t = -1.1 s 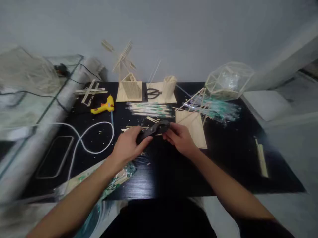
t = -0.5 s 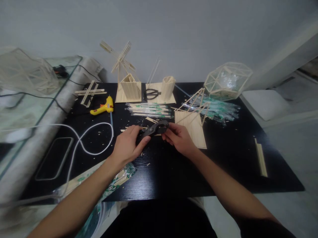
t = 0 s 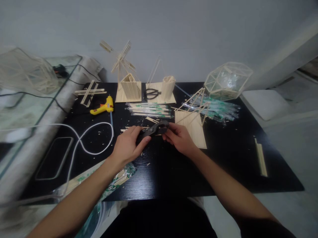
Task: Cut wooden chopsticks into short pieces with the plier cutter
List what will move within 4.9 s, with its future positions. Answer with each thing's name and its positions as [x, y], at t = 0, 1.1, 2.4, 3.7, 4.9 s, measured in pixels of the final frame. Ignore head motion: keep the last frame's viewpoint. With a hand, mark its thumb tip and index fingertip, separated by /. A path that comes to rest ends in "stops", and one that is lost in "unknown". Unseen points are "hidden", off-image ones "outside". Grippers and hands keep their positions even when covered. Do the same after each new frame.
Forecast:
left hand: [148, 136]/[144, 133] [150, 136]/[142, 139] [148, 136]/[144, 133] [148, 137]/[146, 133] [146, 133]/[143, 130]
right hand: [162, 128]/[165, 137] [162, 127]/[164, 136] [162, 128]/[165, 136] [163, 127]/[165, 137] [163, 127]/[160, 126]

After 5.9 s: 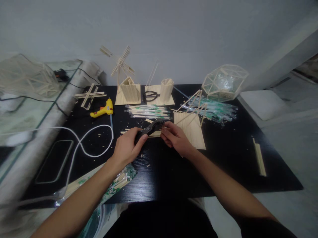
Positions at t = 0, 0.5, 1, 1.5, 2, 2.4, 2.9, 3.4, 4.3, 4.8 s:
black plier cutter: [150, 129] [150, 129] [150, 129] [151, 129] [150, 129] [148, 128] [150, 128] [145, 125] [136, 122] [107, 114]
wooden chopstick: [171, 141] [171, 142] [170, 142] [170, 142] [170, 143] [169, 143] [172, 147] [157, 156] [161, 129] [142, 129]
left hand: [146, 135]/[143, 133] [146, 135]/[143, 134] [146, 135]/[143, 135] [146, 135]/[142, 134] [147, 135]/[143, 135] [144, 133]/[141, 138] [146, 133]/[142, 138] [143, 130]/[141, 138] [144, 132]/[136, 141] [128, 119]/[123, 125]
right hand: [161, 128]/[160, 130] [160, 130]/[159, 129] [159, 130]/[159, 129] [160, 130]/[160, 129] [160, 129]/[160, 130] [161, 127]/[157, 129] [161, 127]/[158, 128] [159, 129]/[161, 131] [171, 119]/[173, 124] [158, 131]/[162, 134]

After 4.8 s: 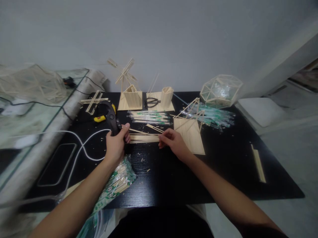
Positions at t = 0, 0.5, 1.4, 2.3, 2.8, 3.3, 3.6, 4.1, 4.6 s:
black plier cutter: [111, 119] [125, 121] [123, 120] [135, 124] [143, 131] [144, 133] [144, 133] [143, 131] [145, 134]
wooden chopstick: [144, 133] [144, 139] [154, 154] stops
wooden chopstick: hidden hidden [152, 134] [151, 134] [168, 128] [171, 112] [172, 121] [176, 151] [168, 158]
left hand: [131, 124]/[126, 129] [138, 129]/[135, 133] [137, 128]/[134, 131] [139, 134]/[139, 134] [141, 139]/[141, 138] [140, 140]/[142, 139] [145, 138]/[144, 140] [149, 141]/[147, 143] [150, 141]/[147, 144]
right hand: [158, 136]/[163, 138] [151, 148]/[152, 149] [168, 135]/[163, 133] [161, 137]/[157, 139] [168, 129]/[167, 130] [162, 132]/[165, 132] [158, 136]/[162, 135] [152, 146]/[156, 144] [151, 145]/[152, 144]

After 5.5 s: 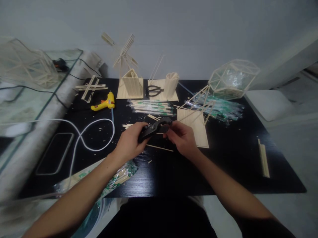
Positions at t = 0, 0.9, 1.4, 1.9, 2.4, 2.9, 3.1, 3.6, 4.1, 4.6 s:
wooden chopstick: [171, 136] [171, 136] [171, 136] [172, 135] [173, 139] [176, 145] stops
left hand: [148, 135]/[149, 127] [150, 136]/[148, 134] [146, 136]/[144, 136] [150, 135]/[144, 136] [152, 138]/[148, 135] [151, 139]/[148, 136] [150, 137]/[146, 139] [149, 136]/[144, 139] stops
right hand: [165, 128]/[164, 131] [164, 128]/[165, 132] [163, 127]/[164, 133] [163, 128]/[164, 132] [164, 130]/[166, 137] [165, 137]/[165, 141] [164, 133]/[163, 139] [164, 129]/[162, 135] stops

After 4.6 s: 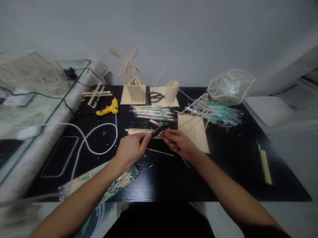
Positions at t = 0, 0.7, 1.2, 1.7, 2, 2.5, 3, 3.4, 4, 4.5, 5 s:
black plier cutter: [156, 132] [153, 129] [156, 130] [155, 130] [155, 131] [156, 131] [151, 127] [145, 122] [125, 117] [118, 114] [127, 115]
wooden chopstick: [176, 149] [177, 150] [177, 150] [178, 151] [178, 151] [178, 151] [177, 150] [175, 154] [147, 137] [151, 139] [151, 139]
left hand: [150, 134]/[145, 143] [148, 133]/[142, 139] [151, 135]/[144, 134] [151, 135]/[143, 134] [151, 136]/[142, 138] [152, 136]/[144, 134] [147, 130]/[143, 141] [145, 128]/[140, 138] [132, 118]/[139, 129] [138, 124]/[134, 121] [142, 125]/[139, 124]
right hand: [163, 133]/[161, 137] [165, 130]/[161, 134] [165, 131]/[163, 136] [165, 131]/[163, 136] [165, 132]/[162, 136] [164, 132]/[162, 136] [164, 131]/[160, 132] [165, 130]/[163, 128] [172, 127]/[177, 129] [165, 151]/[162, 149] [170, 153]/[165, 153]

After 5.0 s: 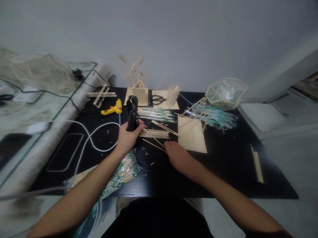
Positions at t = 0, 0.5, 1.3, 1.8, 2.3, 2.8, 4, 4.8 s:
black plier cutter: [132, 114] [136, 114] [152, 128] [125, 115] [139, 114] [158, 130] [155, 125] [158, 129]
wooden chopstick: [156, 146] [157, 148] [154, 148] [154, 133] [161, 129] [169, 138] [166, 140] [169, 141]
wooden chopstick: [154, 138] [162, 133] [157, 144] [154, 135] [159, 128] [167, 139] stops
left hand: [146, 124]/[142, 123] [149, 124]/[145, 124] [156, 136]/[152, 136] [141, 122]/[137, 121] [161, 126]/[153, 127] [169, 137]/[166, 134] [168, 135]/[165, 134] [164, 135]/[164, 132]
right hand: [170, 152]/[165, 152] [168, 146]/[167, 149] [159, 148]/[160, 145] [171, 140]/[174, 140] [164, 147]/[164, 145] [166, 140]/[161, 137] [162, 143]/[159, 144] [163, 138]/[159, 137]

